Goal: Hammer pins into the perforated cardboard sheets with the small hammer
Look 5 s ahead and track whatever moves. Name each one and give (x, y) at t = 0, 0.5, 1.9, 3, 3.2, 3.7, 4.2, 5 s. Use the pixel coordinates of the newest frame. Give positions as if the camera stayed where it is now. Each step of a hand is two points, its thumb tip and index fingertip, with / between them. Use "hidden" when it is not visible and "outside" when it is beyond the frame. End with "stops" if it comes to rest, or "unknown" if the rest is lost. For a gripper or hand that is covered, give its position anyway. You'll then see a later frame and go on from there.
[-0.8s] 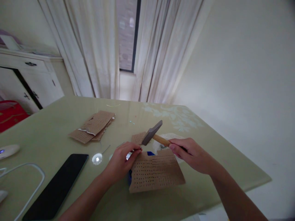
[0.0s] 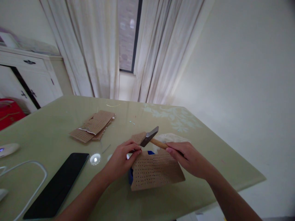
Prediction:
small hammer with wooden handle: (158, 143) (154, 145) (165, 128) (161, 130) (161, 130) (159, 132) (164, 131) (157, 143)
left hand: (139, 150)/(142, 154) (140, 162)/(140, 154) (112, 141)/(110, 144) (139, 147)/(139, 150) (139, 148)/(140, 150) (139, 148)/(141, 150) (140, 149)/(142, 151) (141, 150)/(143, 154)
right hand: (165, 149)/(165, 156) (163, 149)/(165, 157) (168, 133)/(168, 142) (165, 135)/(167, 145) (165, 136)/(167, 145) (163, 137)/(165, 145) (168, 137)/(168, 144) (167, 148)/(169, 157)

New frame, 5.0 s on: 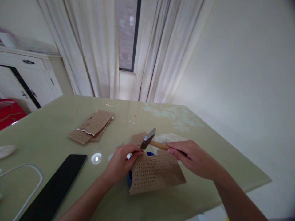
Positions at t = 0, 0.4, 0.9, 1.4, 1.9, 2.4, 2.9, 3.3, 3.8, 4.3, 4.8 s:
small hammer with wooden handle: (157, 144) (161, 141) (157, 145) (163, 128) (165, 131) (163, 131) (163, 131) (162, 131) (163, 135) (160, 142) (157, 148)
small metal pin: hidden hidden hidden hidden hidden (146, 149) (145, 150) (145, 149) (146, 150) (145, 152) (143, 155)
left hand: (141, 151)/(143, 155) (141, 155)/(144, 149) (142, 161)/(142, 150) (132, 147)/(131, 147) (97, 142)/(100, 144) (138, 148)/(140, 151) (139, 149)/(140, 153) (139, 149)/(140, 153) (142, 151)/(144, 154) (142, 151)/(145, 155) (142, 153)/(145, 157)
right hand: (167, 149)/(170, 159) (170, 147)/(173, 158) (165, 151)/(167, 160) (166, 133)/(168, 142) (168, 137)/(169, 147) (167, 136)/(168, 146) (166, 137)/(168, 147) (166, 137)/(167, 147) (171, 142)/(167, 144) (171, 146)/(173, 157) (168, 152)/(168, 159)

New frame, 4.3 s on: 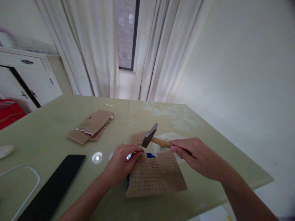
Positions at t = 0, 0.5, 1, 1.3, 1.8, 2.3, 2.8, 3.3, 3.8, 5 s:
small hammer with wooden handle: (159, 142) (156, 148) (168, 138) (168, 140) (160, 140) (153, 151) (165, 129) (170, 127) (168, 128) (166, 129)
small metal pin: (119, 145) (119, 145) (119, 145) (119, 145) (119, 145) (119, 145) (119, 145) (119, 145) (118, 140) (140, 153)
left hand: (141, 151)/(144, 154) (141, 153)/(144, 157) (140, 156)/(141, 147) (141, 161)/(139, 150) (141, 159)/(140, 150) (141, 159)/(141, 150) (138, 162)/(139, 152) (117, 140)/(116, 140) (116, 141)/(117, 143) (137, 152)/(139, 155)
right hand: (170, 146)/(172, 157) (168, 152)/(168, 159) (175, 145)/(174, 153) (175, 146)/(174, 154) (169, 147)/(167, 154) (163, 155)/(161, 161) (169, 135)/(168, 142) (172, 132)/(167, 133) (170, 133)/(164, 134) (168, 134)/(164, 138)

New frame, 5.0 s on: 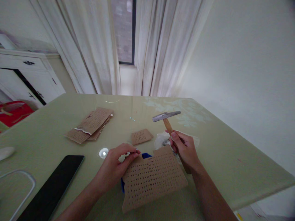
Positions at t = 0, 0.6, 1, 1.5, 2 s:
small hammer with wooden handle: (169, 126) (159, 142) (156, 142) (155, 149) (174, 137)
right hand: (171, 132)/(166, 137) (171, 148)/(171, 155) (167, 148)/(171, 158) (168, 154)/(167, 160) (166, 148)/(173, 149)

